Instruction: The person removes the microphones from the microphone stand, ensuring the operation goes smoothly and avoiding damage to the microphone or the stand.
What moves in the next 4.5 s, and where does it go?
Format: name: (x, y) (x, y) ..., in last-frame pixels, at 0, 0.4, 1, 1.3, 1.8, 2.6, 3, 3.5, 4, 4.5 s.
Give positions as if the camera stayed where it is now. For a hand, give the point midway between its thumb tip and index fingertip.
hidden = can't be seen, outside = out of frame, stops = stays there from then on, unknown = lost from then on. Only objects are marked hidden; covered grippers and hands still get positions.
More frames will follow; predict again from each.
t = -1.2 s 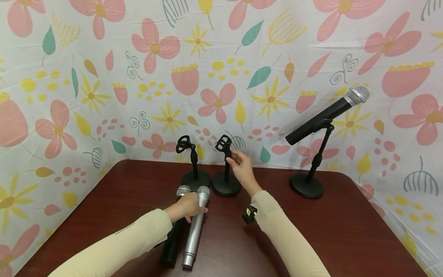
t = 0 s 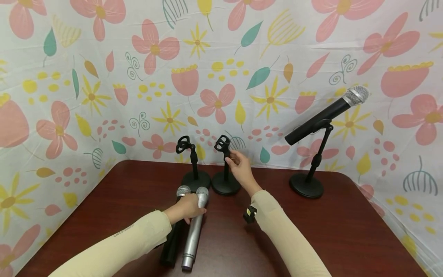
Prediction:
black microphone with silver head: (327, 116) (327, 116) (327, 116) (327, 116) (327, 116) (327, 116) (327, 116) (326, 117) (321, 117) (303, 115)
black telescopic microphone stand: (316, 161) (316, 161) (316, 161) (316, 161) (316, 161) (317, 161) (316, 161) (316, 161) (312, 161) (297, 162)
left hand: (208, 212) (208, 211) (212, 196) (218, 187) (227, 181) (234, 185) (237, 185) (251, 172) (272, 150) (273, 140)
right hand: (234, 154) (239, 158) (256, 162) (274, 162) (308, 161) (327, 158) (325, 158) (324, 159) (318, 159) (303, 160)

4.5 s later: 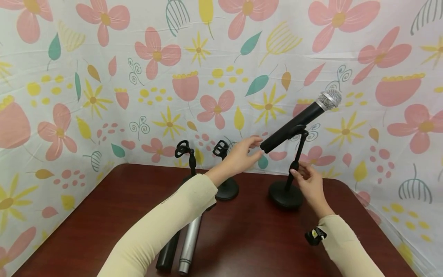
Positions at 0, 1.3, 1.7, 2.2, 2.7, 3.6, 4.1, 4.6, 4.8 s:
black microphone with silver head: (300, 122) (255, 132) (247, 135) (247, 135) (245, 133) (233, 126) (227, 169) (224, 200) (223, 208)
black telescopic microphone stand: (294, 168) (263, 177) (259, 180) (259, 180) (259, 179) (260, 177) (261, 174) stops
left hand: (271, 145) (268, 124) (265, 127) (264, 126) (262, 123) (245, 116) (237, 151) (235, 181) (232, 190)
right hand: (300, 166) (268, 176) (264, 179) (265, 179) (265, 178) (265, 178) (265, 174) stops

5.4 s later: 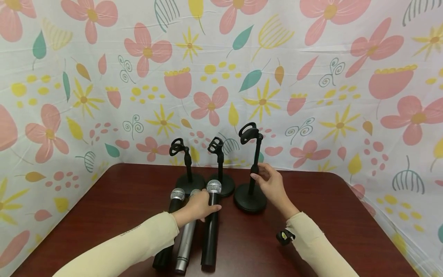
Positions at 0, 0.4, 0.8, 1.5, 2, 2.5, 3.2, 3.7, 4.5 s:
left hand: (221, 200) (223, 211) (222, 209) (222, 207) (222, 204) (225, 192) (253, 127) (263, 119) (264, 129)
right hand: (259, 170) (258, 170) (258, 171) (259, 167) (260, 162) stops

